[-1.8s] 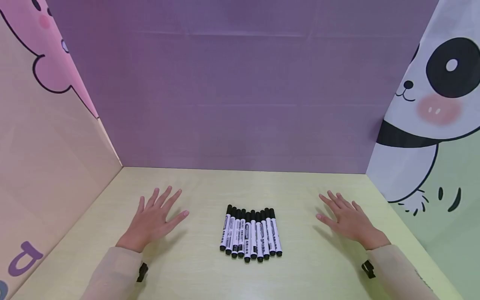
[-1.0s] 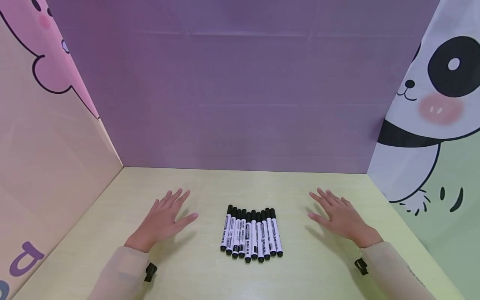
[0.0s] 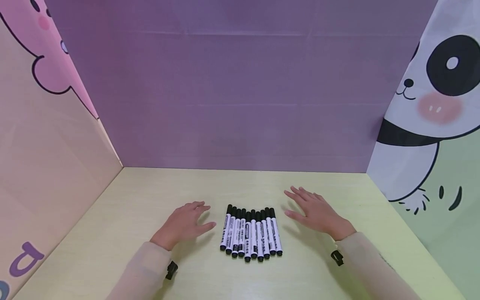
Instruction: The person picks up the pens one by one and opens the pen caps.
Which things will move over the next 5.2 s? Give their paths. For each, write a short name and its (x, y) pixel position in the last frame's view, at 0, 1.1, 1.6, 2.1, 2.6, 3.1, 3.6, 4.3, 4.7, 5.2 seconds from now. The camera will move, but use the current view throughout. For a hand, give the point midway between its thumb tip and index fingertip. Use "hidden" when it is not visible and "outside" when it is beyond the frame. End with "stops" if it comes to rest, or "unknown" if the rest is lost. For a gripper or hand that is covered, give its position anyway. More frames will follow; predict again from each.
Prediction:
white marker pen: (226, 228) (226, 228) (223, 229) (218, 222) (224, 209) (224, 207) (227, 205) (231, 203) stops
black pen cap: (229, 209) (229, 209) (228, 209) (230, 207) (239, 200) (238, 199) (241, 196) stops
left hand: (206, 214) (220, 216) (219, 219) (217, 218) (222, 208) (225, 204) (231, 204) stops

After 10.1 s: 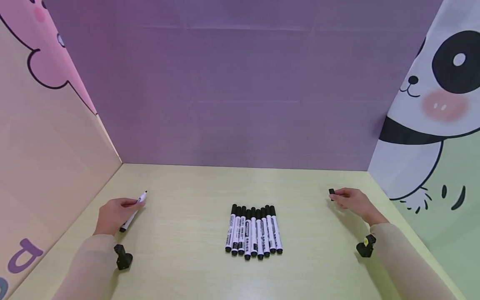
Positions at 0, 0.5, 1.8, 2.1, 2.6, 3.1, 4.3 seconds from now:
black pen cap: (331, 193) (333, 195) (338, 199) stops
left hand: (139, 203) (134, 204) (133, 200) (135, 198) (141, 196) (156, 194) (196, 197)
right hand: (322, 195) (324, 198) (330, 201) (330, 201) (332, 199) (328, 197) (295, 193)

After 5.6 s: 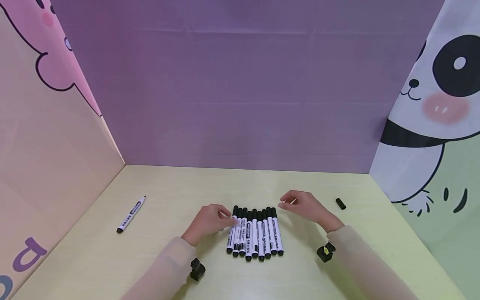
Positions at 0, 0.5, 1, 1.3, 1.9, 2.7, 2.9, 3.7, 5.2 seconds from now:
white marker pen: (233, 229) (231, 230) (225, 228) (225, 224) (234, 220) (236, 219) (237, 217) (241, 211) (236, 208)
black pen cap: (235, 210) (235, 210) (235, 210) (237, 207) (249, 203) (252, 205) (252, 204) (250, 204) (260, 195)
left hand: (228, 218) (227, 219) (224, 221) (225, 216) (235, 213) (239, 211) (241, 209) (242, 210) (236, 210)
right hand: (272, 202) (268, 203) (266, 204) (262, 205) (253, 200) (248, 199) (248, 199) (246, 199) (254, 192)

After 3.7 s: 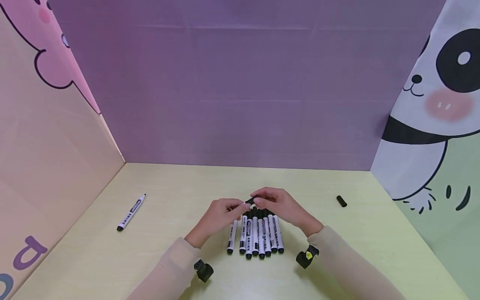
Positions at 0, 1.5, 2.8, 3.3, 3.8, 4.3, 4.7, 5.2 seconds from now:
white marker pen: (241, 209) (236, 206) (221, 206) (206, 203) (184, 203) (162, 205) (153, 207) (150, 210)
black pen cap: (251, 202) (260, 193) (271, 194) (280, 191) (294, 191) (309, 189) (322, 190) (330, 191)
left hand: (242, 208) (237, 208) (224, 197) (210, 194) (188, 192) (168, 193) (156, 195) (152, 200)
right hand: (246, 197) (254, 190) (262, 193) (271, 192) (285, 191) (301, 189) (314, 189) (320, 190)

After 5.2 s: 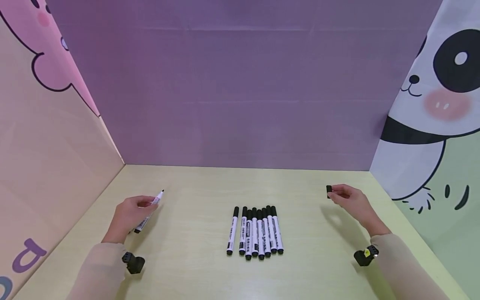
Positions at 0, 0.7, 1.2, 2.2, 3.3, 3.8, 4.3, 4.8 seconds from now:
white marker pen: (149, 212) (142, 214) (141, 217) (143, 220) stops
black pen cap: (329, 191) (337, 197) (340, 201) (344, 206) (345, 212) (344, 212) (344, 212) hidden
left hand: (152, 201) (144, 205) (143, 207) (144, 209) (144, 207) (148, 205) (156, 204) (171, 204)
right hand: (320, 190) (327, 195) (330, 201) (334, 204) (337, 208) (337, 206) (333, 205) (320, 200)

